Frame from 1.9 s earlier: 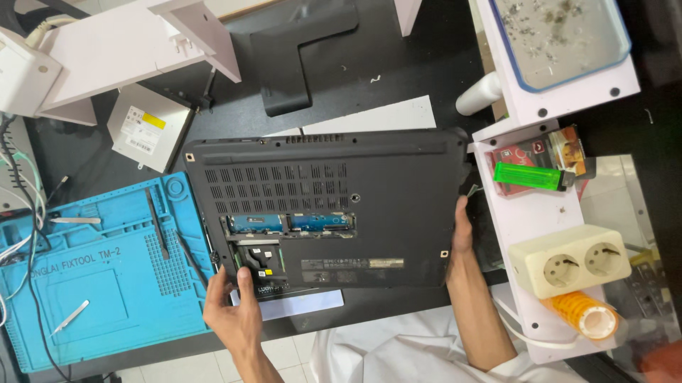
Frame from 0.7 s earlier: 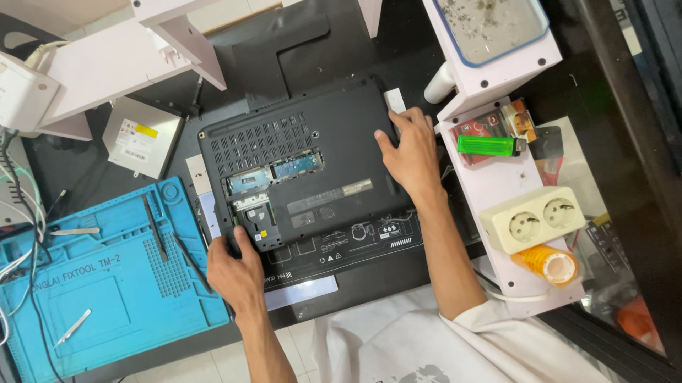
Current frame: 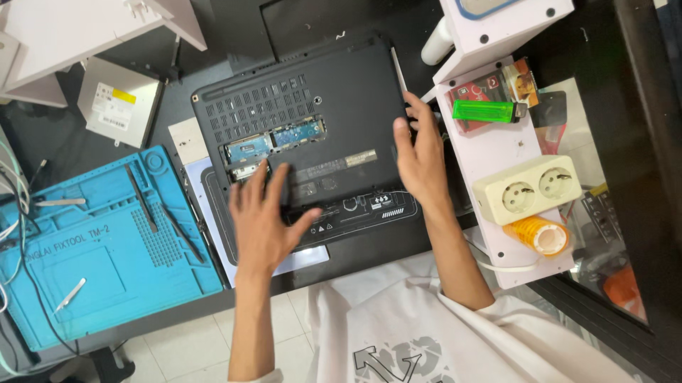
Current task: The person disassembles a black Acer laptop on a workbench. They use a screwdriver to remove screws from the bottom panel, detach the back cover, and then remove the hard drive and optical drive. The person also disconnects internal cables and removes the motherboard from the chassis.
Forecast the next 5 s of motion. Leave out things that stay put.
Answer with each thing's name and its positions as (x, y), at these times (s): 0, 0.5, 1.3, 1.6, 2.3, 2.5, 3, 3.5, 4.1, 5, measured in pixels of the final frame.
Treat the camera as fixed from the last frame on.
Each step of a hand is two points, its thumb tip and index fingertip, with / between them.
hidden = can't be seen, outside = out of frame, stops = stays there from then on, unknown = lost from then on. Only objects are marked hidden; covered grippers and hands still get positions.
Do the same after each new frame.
black laptop bottom cover: (328, 128) (329, 132) (306, 81) (296, 64) (275, 161) (284, 189) (228, 162) (81, 264) (145, 236) (142, 224)
silver touchpad module: hidden hidden (375, 159) (371, 164) (370, 168) (370, 170) (369, 173) (369, 173) (357, 173) (353, 174)
left hand: (319, 215)/(281, 170) (324, 208)/(287, 165) (289, 131)/(250, 109) (207, 97)/(217, 90) (199, 234)/(201, 201) (241, 252)/(243, 227) (159, 326)/(186, 242) outside (129, 316)/(129, 305) (177, 255)/(164, 255)
right hand: (399, 123)/(408, 96) (423, 120)/(412, 104) (380, 183)/(387, 159) (362, 203)/(375, 160) (427, 178)/(386, 158) (390, 187)/(378, 151) (369, 244)/(365, 225) (255, 361)/(218, 360) (352, 198)/(359, 147) (352, 207)/(356, 156)

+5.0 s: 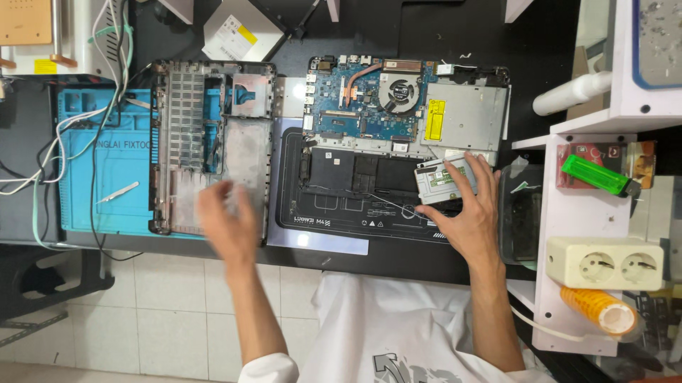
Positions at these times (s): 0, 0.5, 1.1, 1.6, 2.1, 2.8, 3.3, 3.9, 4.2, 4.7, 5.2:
silver touchpad module: (444, 179) (451, 175) (467, 174) (465, 179) (465, 180) (428, 168) (386, 13) (387, 19) stops
thin cable with small black speakers: (389, 203) (389, 203) (389, 203) (389, 203) (389, 203) (389, 203) (389, 203) (399, 201) (407, 214) (401, 210) (372, 246)
left hand: (241, 189)/(229, 185) (426, 204)/(417, 162) (436, 201)/(441, 160) (436, 202)/(442, 161) (436, 204)/(440, 162) (404, 164)/(403, 145) outside (383, 155)/(392, 147) (390, 209)/(391, 192) (361, 192)/(364, 186) (339, 199)/(337, 196)
right hand: (418, 210)/(446, 164) (434, 207)/(473, 162) (458, 199)/(500, 171) (479, 203)/(503, 173) (482, 204)/(506, 174) (450, 182)/(476, 159) (453, 195)/(463, 177) (418, 220)/(425, 206) (430, 226)/(438, 222) (443, 229)/(452, 227) (409, 285)/(419, 286)

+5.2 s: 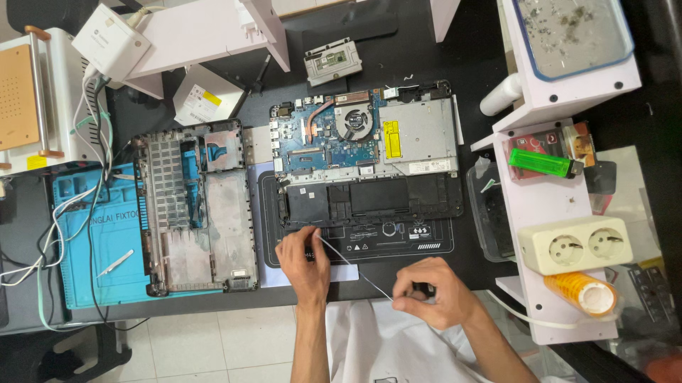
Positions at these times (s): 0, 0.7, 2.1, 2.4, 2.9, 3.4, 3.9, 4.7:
thin cable with small black speakers: (357, 271) (353, 264) (347, 199) (330, 181) (289, 184) (286, 179) (290, 180) (291, 194)
left hand: (317, 232)/(315, 229) (298, 232)/(296, 230) (277, 190)/(269, 190) (283, 183)/(275, 182) (282, 178)/(276, 181) (282, 180)/(279, 184) (285, 178)/(282, 184) (289, 191)/(283, 196)
right hand: (394, 305)/(404, 304) (405, 296)/(413, 293) (393, 228)/(399, 227) (373, 187)/(380, 176) (299, 179)/(298, 167) (294, 172)/(303, 170) (297, 168)/(307, 167) (297, 171)/(303, 164)

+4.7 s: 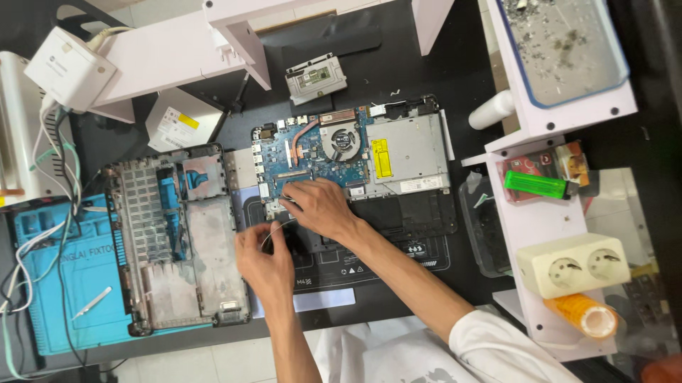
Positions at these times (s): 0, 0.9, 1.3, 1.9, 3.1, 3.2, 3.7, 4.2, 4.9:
black Acer laptop: (354, 176) (354, 176) (354, 176) (354, 176) (352, 182) (353, 182) (351, 183) (352, 181) (333, 180)
thin cable with small black speakers: (277, 228) (371, 70) (337, 35) (350, 63) stops
left hand: (274, 224)/(268, 229) (335, 160)/(324, 129) (321, 163)/(318, 141) (294, 180)/(280, 157) (268, 223)/(246, 202) (266, 225)/(244, 203) (275, 227)/(255, 209) (278, 227)/(259, 213) (427, 211)/(366, 185)
right hand: (281, 201)/(287, 194) (349, 103)/(350, 93) (343, 71)/(335, 47) (398, 132)/(417, 88) (415, 201)/(441, 171) (417, 200)/(440, 172) (422, 200)/(447, 170) (427, 202)/(448, 169) (415, 238)/(460, 188)

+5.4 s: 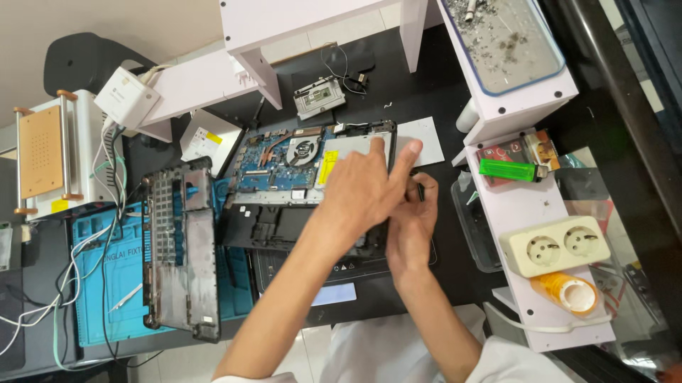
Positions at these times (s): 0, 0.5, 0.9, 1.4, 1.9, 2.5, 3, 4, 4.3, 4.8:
black Acer laptop: (309, 189) (314, 189) (313, 187) (314, 186) (342, 189) (348, 186) (332, 196) (213, 303) (201, 325) (278, 281)
black laptop bottom cover: (181, 251) (181, 251) (181, 251) (172, 240) (171, 237) (167, 241) stops
left hand: (408, 175)/(416, 139) (374, 184)/(363, 180) (240, 205)/(222, 183) (230, 209)/(213, 187) (229, 210)/(218, 189) (268, 199)/(258, 204) (267, 191)/(252, 172) (175, 363)/(197, 332) outside (185, 346)/(206, 321)
right hand: (388, 206)/(414, 181) (397, 220)/(412, 191) (384, 210)/(407, 173) (390, 200)/(405, 175) (422, 192)/(424, 179) (415, 192)/(431, 169) (401, 259)/(434, 214) outside outside (388, 218)/(353, 202)

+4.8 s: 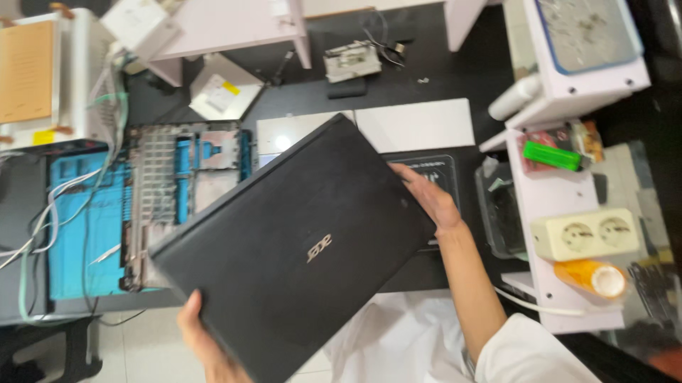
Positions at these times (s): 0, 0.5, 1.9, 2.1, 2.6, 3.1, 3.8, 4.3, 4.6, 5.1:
black Acer laptop: (298, 245) (354, 188) (372, 168) (374, 167) (388, 164) (384, 163) (394, 156) (405, 152) (407, 129) (405, 131)
left hand: (195, 302)/(213, 281) (262, 171)/(270, 174) (311, 146)/(280, 140) (312, 139)/(283, 135) (397, 229)/(405, 177) (393, 225)/(422, 213) (411, 233)/(418, 229) (395, 123)/(405, 111) (380, 43)/(381, 45) (392, 38)/(378, 31)
right hand: (424, 190)/(388, 171) (446, 184)/(440, 157) (450, 169)/(468, 151) (451, 167)/(470, 149) (426, 213)/(427, 206) (412, 244)/(411, 235) (424, 229)/(425, 210) (430, 224)/(427, 200) (429, 223)/(427, 200) (437, 220)/(433, 201)

